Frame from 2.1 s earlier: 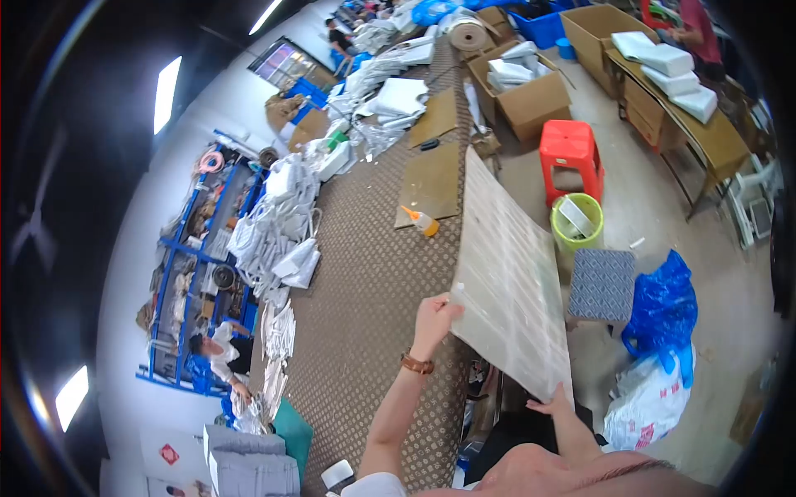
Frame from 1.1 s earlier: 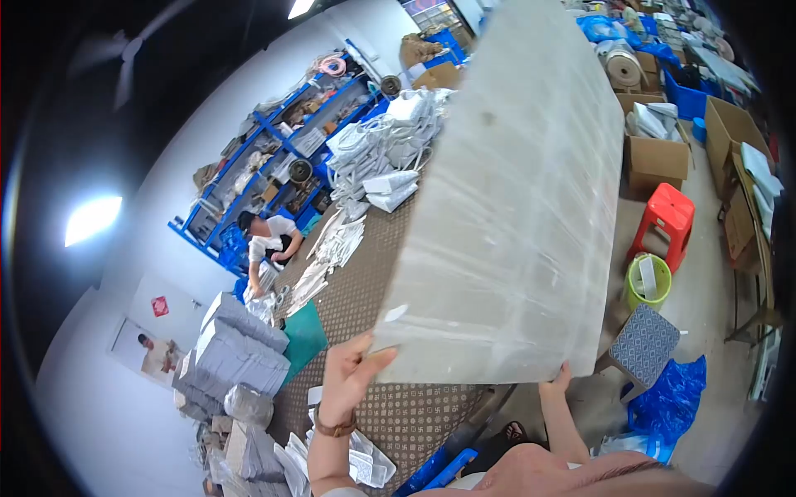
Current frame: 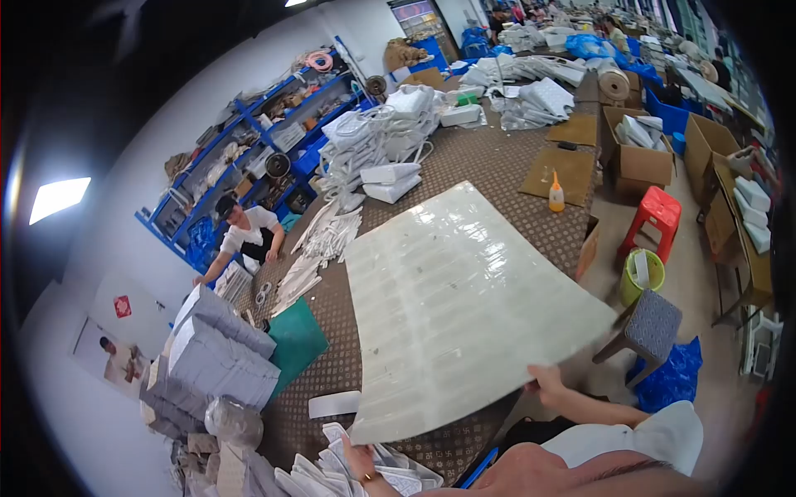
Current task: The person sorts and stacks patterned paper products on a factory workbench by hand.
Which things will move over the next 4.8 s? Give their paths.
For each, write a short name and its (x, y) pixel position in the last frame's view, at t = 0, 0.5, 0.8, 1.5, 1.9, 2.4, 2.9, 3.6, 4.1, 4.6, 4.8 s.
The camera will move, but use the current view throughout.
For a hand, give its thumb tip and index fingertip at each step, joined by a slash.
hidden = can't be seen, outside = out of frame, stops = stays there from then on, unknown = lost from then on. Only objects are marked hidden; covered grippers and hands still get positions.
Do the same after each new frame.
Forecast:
large glossy translucent plastic sheet: (454, 311) (457, 311) (462, 307) (468, 289) (448, 299) (439, 303) (437, 313) (438, 292) (438, 292) (430, 307) (431, 313)
glue bottle with orange nozzle: (556, 194) (556, 194) (556, 194) (556, 194) (556, 194) (556, 194) (556, 194) (552, 190) (554, 173) stops
left hand: (339, 446)/(352, 438) (489, 403)/(483, 395) (496, 395)/(475, 392) (460, 390)/(447, 384) (429, 380)/(426, 378) (443, 411)/(434, 406) (453, 422)/(447, 420) (500, 384)/(491, 387) (550, 393)/(543, 400) (526, 392)/(527, 396) (525, 396)/(529, 395)
right hand: (526, 358)/(526, 359) (536, 395)/(531, 397) (607, 303)/(594, 321) (577, 271)/(568, 269) (534, 335)/(531, 331) (524, 364)/(520, 374) (553, 314)/(551, 321) (553, 194)/(559, 185) (550, 197)/(555, 193) (517, 220)/(520, 223) (518, 213)/(521, 214)

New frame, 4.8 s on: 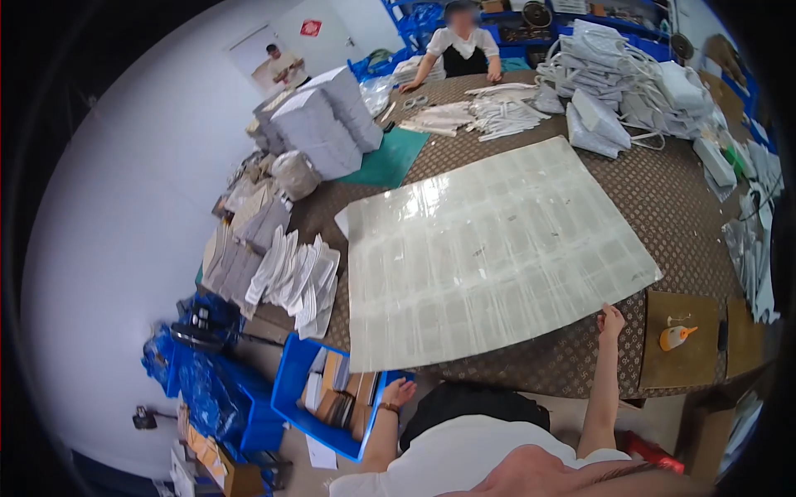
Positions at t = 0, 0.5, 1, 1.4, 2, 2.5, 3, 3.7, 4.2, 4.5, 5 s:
large glossy translucent plastic sheet: (479, 255) (486, 283) stops
glue bottle with orange nozzle: (675, 337) (675, 337) (675, 337) (677, 329) (532, 337) (435, 336) (444, 341) (461, 350) (464, 345) (449, 340) (427, 337)
white patterned rectangular panel: (342, 221) (342, 221) (342, 221) (342, 221) (342, 221) (342, 221) (341, 212) (388, 314) (370, 309) (383, 315) (374, 326)
left hand: (403, 379)/(408, 382) (388, 377)/(391, 376) (383, 413)/(376, 411) (377, 455)/(373, 453) (340, 343)/(341, 336) (357, 245)/(350, 240) (350, 230)/(349, 233) (358, 302)/(363, 296) (362, 303)/(375, 298) (372, 308)/(379, 297) (361, 320)/(367, 310)
right hand: (605, 305)/(605, 311) (583, 383)/(584, 388) (663, 356)/(678, 361) (667, 325)/(685, 325) (533, 338)/(551, 326) (452, 326)/(472, 314) (477, 335)/(498, 325) (452, 360)/(473, 365) (468, 361)/(489, 358) (459, 359)/(481, 351) (444, 354)/(462, 346)

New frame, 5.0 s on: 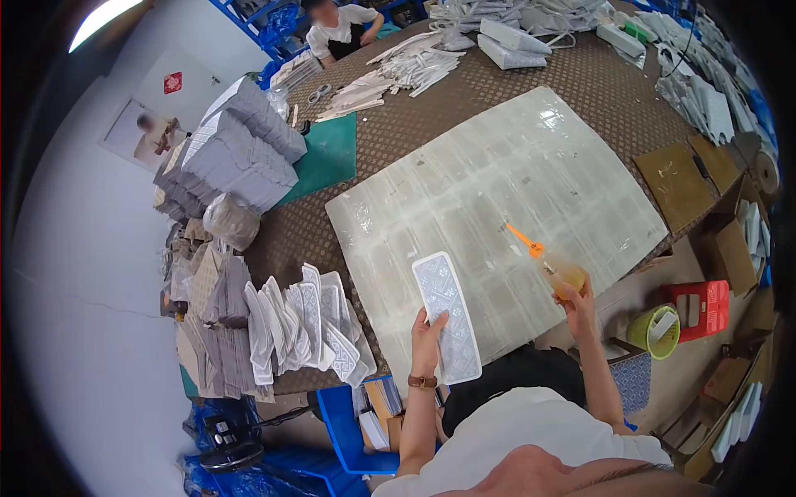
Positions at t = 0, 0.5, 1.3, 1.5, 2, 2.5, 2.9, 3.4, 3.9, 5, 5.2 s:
large glossy translucent plastic sheet: (491, 224) (491, 224) (498, 232) (496, 226) (500, 229) (506, 230) (494, 225) stops
glue bottle with orange nozzle: (560, 273) (598, 264) (602, 270) (598, 270) (618, 283) (631, 291) (668, 217) (672, 206) stops
white patterned rectangular panel: (448, 317) (432, 308) stops
left hand: (444, 316)/(438, 303) (416, 367)/(394, 367) (416, 380)/(417, 375) (412, 373)/(413, 368) (409, 361)/(407, 357) (409, 363)/(407, 360) (439, 405)/(439, 403) (495, 472)/(490, 466) (505, 490)/(502, 485) (455, 457)/(455, 457) (387, 407)/(388, 407)
right hand: (567, 284)/(569, 269) (610, 275)/(595, 273) (600, 273)/(591, 277) (594, 272)/(592, 282) (612, 290)/(601, 293) (631, 299)/(618, 302) (658, 225)/(665, 221) (656, 221)/(670, 220) (594, 364)/(596, 357) (589, 368)/(590, 363) (571, 345)/(573, 342)

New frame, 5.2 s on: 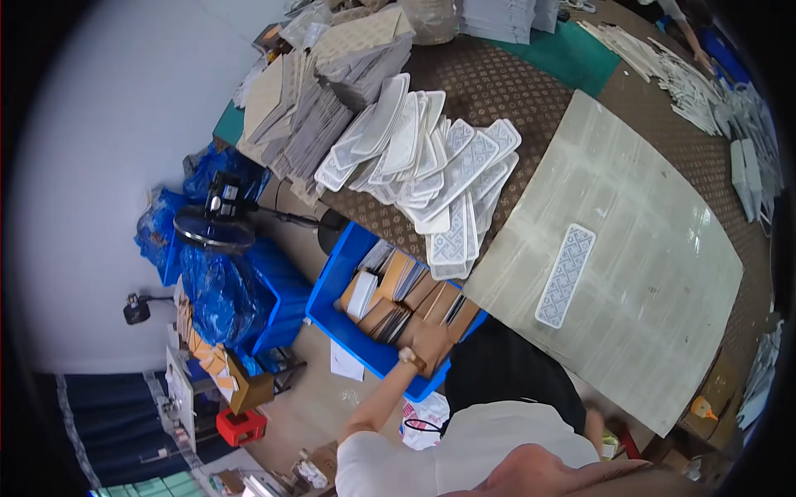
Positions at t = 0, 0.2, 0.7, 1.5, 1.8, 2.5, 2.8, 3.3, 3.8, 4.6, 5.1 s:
white patterned rectangular panel: (565, 276) (565, 276) (565, 276) (563, 278) (528, 270) (494, 273) (496, 273) (495, 269) (489, 267) (497, 268) (497, 268)
white patterned rectangular panel: (456, 175) (456, 175) (464, 179) (516, 337) (504, 363) (485, 337) (486, 336) (487, 333) (488, 333) (510, 319) (504, 335)
white patterned rectangular panel: hidden hidden hidden (521, 335) (512, 363) (488, 335) (488, 333) (489, 330) (489, 329) (526, 305) (505, 302)
white patterned rectangular panel: hidden hidden hidden (520, 334) (509, 361) (485, 334) (486, 332) (486, 329) (487, 328) (523, 307) (506, 306)
left hand: (450, 329)/(447, 328) (441, 231)/(440, 223) (466, 179)/(462, 161) (505, 342)/(511, 332) (498, 364)/(511, 354) (479, 342)/(484, 334) unknown
right hand: (590, 410)/(592, 408) (597, 365)/(594, 365) (563, 382)/(565, 377) (588, 245)/(599, 239) (556, 232)/(561, 228) (521, 241)/(527, 236) (522, 240)/(528, 236) (522, 238)/(528, 234) (521, 238)/(524, 224) (521, 324)/(520, 317) (526, 315)/(526, 304)

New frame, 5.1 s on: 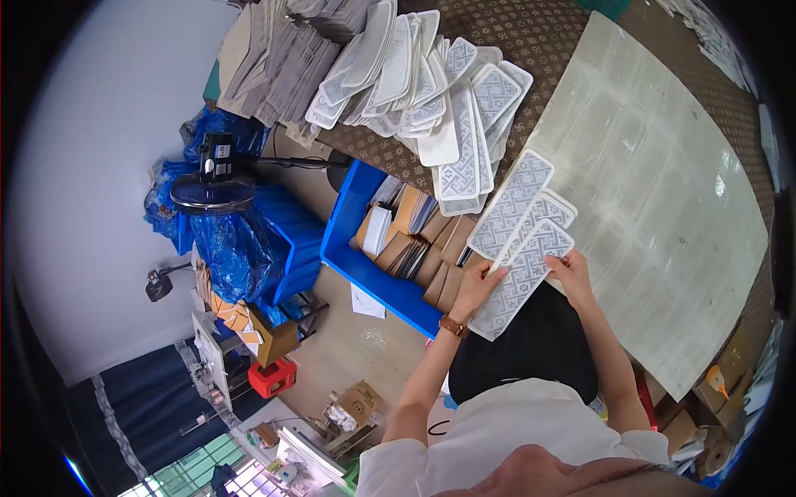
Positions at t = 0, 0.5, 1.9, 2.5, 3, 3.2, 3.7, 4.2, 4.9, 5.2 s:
white patterned rectangular panel: (522, 278) (498, 271) (543, 225) stops
white patterned rectangular panel: (522, 242) (497, 237) (538, 292) (542, 286) (553, 244) (560, 244) (554, 243) (558, 248) (565, 249) (567, 251)
white patterned rectangular panel: (524, 247) (499, 241) (541, 289) (544, 283) (565, 257) (571, 259) (568, 259) (569, 262) (587, 274) (584, 275)
left hand: (504, 271)/(505, 269) (473, 268)/(473, 270) (524, 291)/(518, 287) (520, 286)/(515, 280) (547, 267)/(544, 270) (542, 262)/(541, 259) (555, 244)/(564, 229) (581, 242)/(590, 216) (592, 257)/(605, 233) (593, 259)/(608, 239)
right hand: (546, 258)/(547, 246) (540, 243)/(539, 241) (577, 202)/(578, 199) (581, 200)/(580, 187) (567, 267)/(566, 256) (575, 267)/(575, 257) (573, 268)/(574, 258) (575, 267)/(578, 261) (597, 285)/(596, 284) (595, 286)/(595, 283)

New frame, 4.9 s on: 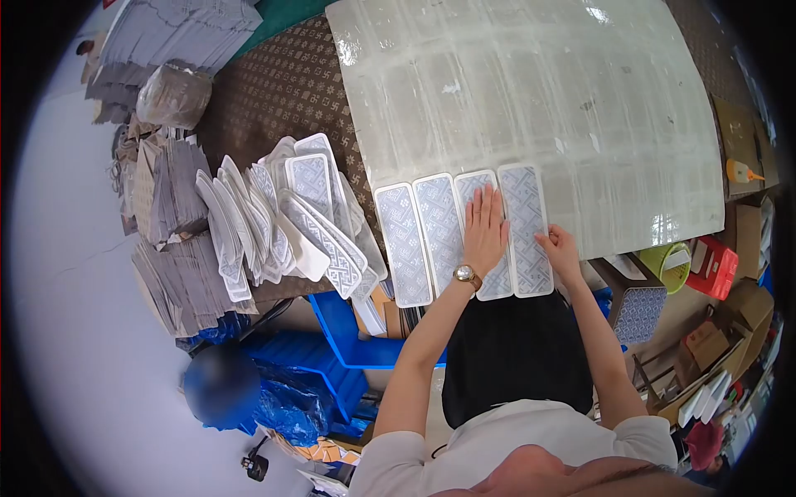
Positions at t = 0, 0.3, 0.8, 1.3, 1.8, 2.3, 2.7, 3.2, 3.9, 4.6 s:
small bunch of white patterned panels: (326, 242) (326, 242) (326, 242) (326, 242) (326, 242) (354, 212) (521, 191) (582, 225) (568, 220) (567, 222)
left hand: (507, 223)/(497, 193) (509, 224)/(506, 194) (516, 226)/(508, 194) (519, 222)/(512, 188) (406, 225)/(368, 209) (399, 282)/(370, 254) (509, 273)/(489, 225) (554, 254)/(545, 219) (560, 220)/(558, 183) (561, 226)/(568, 192)
right hand: (538, 237)/(538, 235) (538, 238)/(537, 234) (528, 260)/(551, 226) (520, 260)/(536, 226) (525, 252)/(528, 227) (405, 249)/(400, 246) (527, 233)/(529, 231) (590, 257)/(591, 250) (581, 243)/(582, 236) (587, 248)/(587, 243)

